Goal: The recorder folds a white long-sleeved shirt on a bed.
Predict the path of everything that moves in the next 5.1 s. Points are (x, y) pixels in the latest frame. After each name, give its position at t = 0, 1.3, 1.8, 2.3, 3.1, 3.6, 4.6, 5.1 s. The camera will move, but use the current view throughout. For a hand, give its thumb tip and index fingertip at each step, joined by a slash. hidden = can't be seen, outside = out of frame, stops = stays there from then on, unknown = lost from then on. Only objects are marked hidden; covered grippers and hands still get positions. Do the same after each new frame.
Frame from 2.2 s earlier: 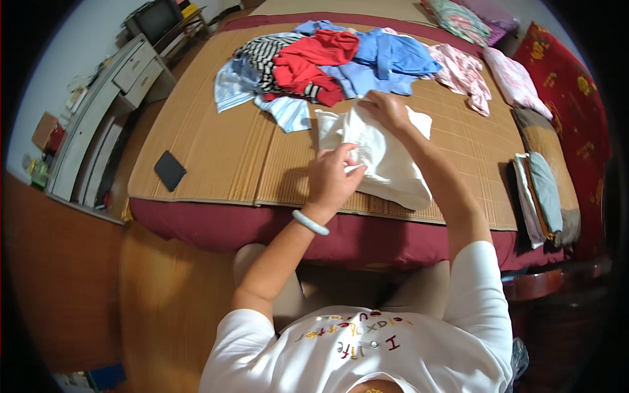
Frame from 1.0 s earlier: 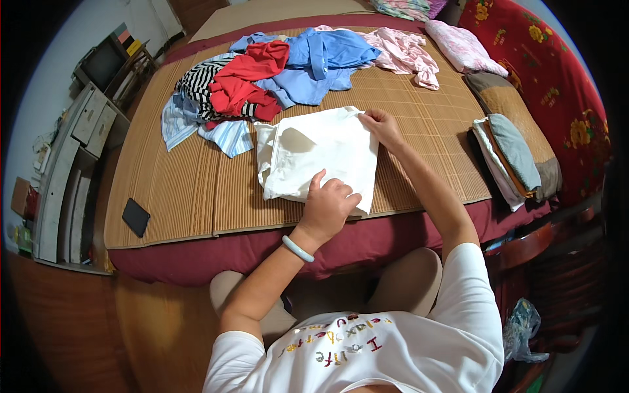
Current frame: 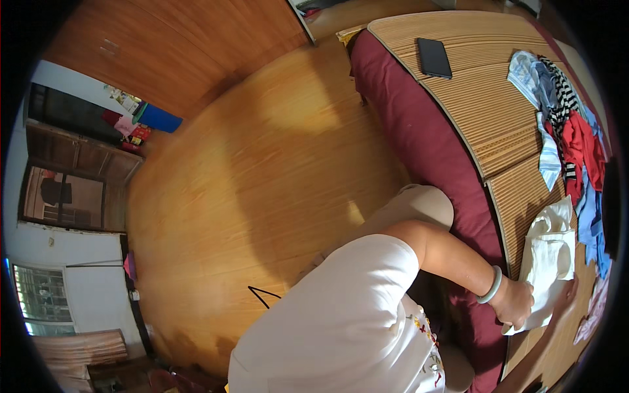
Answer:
white long-sleeved shirt: (548, 265) (539, 269) (541, 276) (538, 269) (543, 278) (537, 279) (539, 277) (537, 273)
left hand: (506, 326)/(508, 323) (497, 325)/(500, 327) (551, 239)/(555, 229) (527, 254)/(527, 230) (538, 267)/(541, 256) (528, 284)/(530, 269) (523, 271)/(535, 251) (524, 269)/(538, 250)
right hand: (571, 282)/(574, 272) (548, 249)/(560, 239) (557, 246)/(569, 240) (561, 243)/(569, 241) (582, 273)/(581, 274) (566, 277)/(570, 283) (548, 297)/(565, 286) (560, 288)/(560, 293)

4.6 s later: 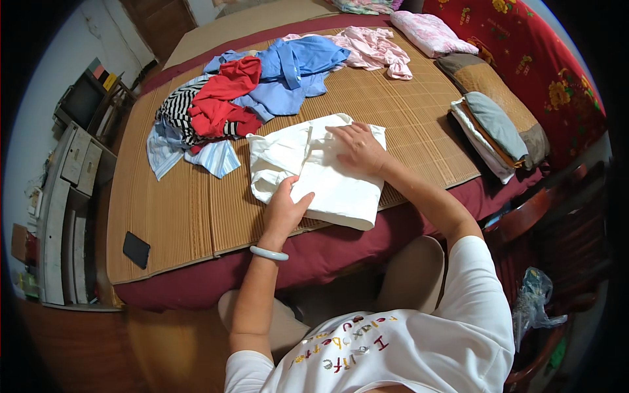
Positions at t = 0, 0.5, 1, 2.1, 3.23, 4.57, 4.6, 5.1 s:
white long-sleeved shirt: (319, 171) (320, 169) (322, 167) (303, 176) (335, 182) (338, 173) (332, 166) (321, 144)
left hand: (311, 194)/(296, 178) (309, 194)/(294, 175) (311, 198)/(296, 179) (251, 170)/(250, 148) (360, 235)/(369, 215) (368, 218)/(349, 181) (368, 217)/(349, 178) (339, 215)/(328, 179)
right hand: (343, 152)/(331, 130) (341, 129)/(347, 127) (325, 156)/(334, 131) (299, 179)/(305, 153) (351, 142)/(356, 141) (327, 154)/(323, 148) (324, 145)/(320, 141) (347, 139)/(341, 143)

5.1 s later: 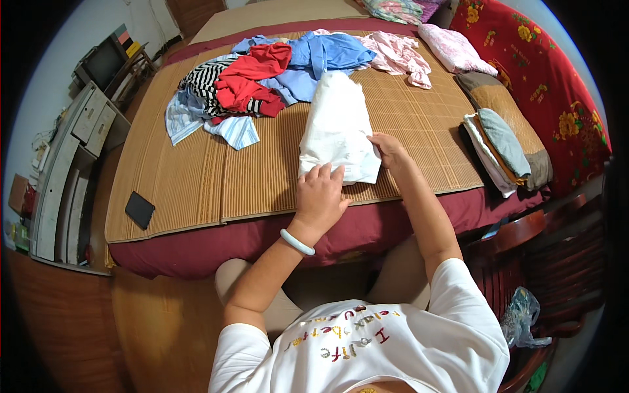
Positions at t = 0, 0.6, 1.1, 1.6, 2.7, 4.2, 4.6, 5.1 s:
white long-sleeved shirt: (339, 133) (338, 140) (344, 153) (345, 149) (342, 150) (339, 158) stops
left hand: (348, 200)/(343, 164) (304, 172)/(306, 154) (307, 196)/(309, 182) (298, 165)/(300, 145) (304, 156)/(313, 154) (352, 197)/(342, 168) (353, 196)/(344, 166) (350, 193)/(340, 162)
right hand: (363, 133)/(357, 136) (355, 143)/(353, 132) (371, 138)/(376, 124) (325, 186)/(313, 167) (316, 181)/(306, 166) (302, 146)/(301, 128) (316, 141)/(318, 120) (345, 164)/(349, 144)

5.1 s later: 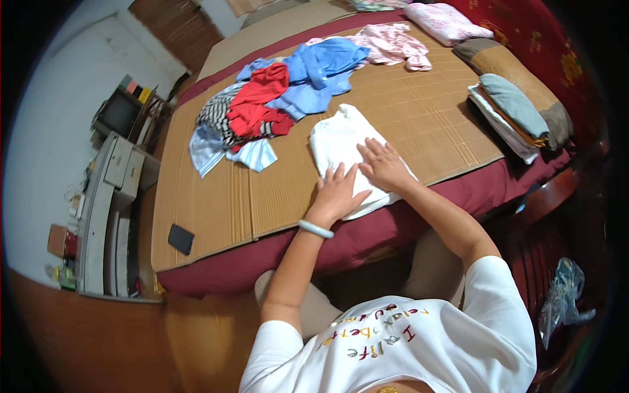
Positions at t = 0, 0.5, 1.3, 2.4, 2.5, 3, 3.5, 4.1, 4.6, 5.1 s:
left hand: (369, 192)/(355, 164) (387, 158)/(378, 137) (373, 152)/(361, 136) (346, 157)/(337, 140) unknown
right hand: (360, 165)/(361, 145) (363, 165)/(369, 140) (364, 163)/(369, 141) (342, 167)/(346, 146) (350, 160)/(355, 142) (356, 159)/(363, 138) (358, 160)/(365, 139) (358, 160)/(367, 140) (357, 158)/(366, 138) (337, 166)/(344, 146)

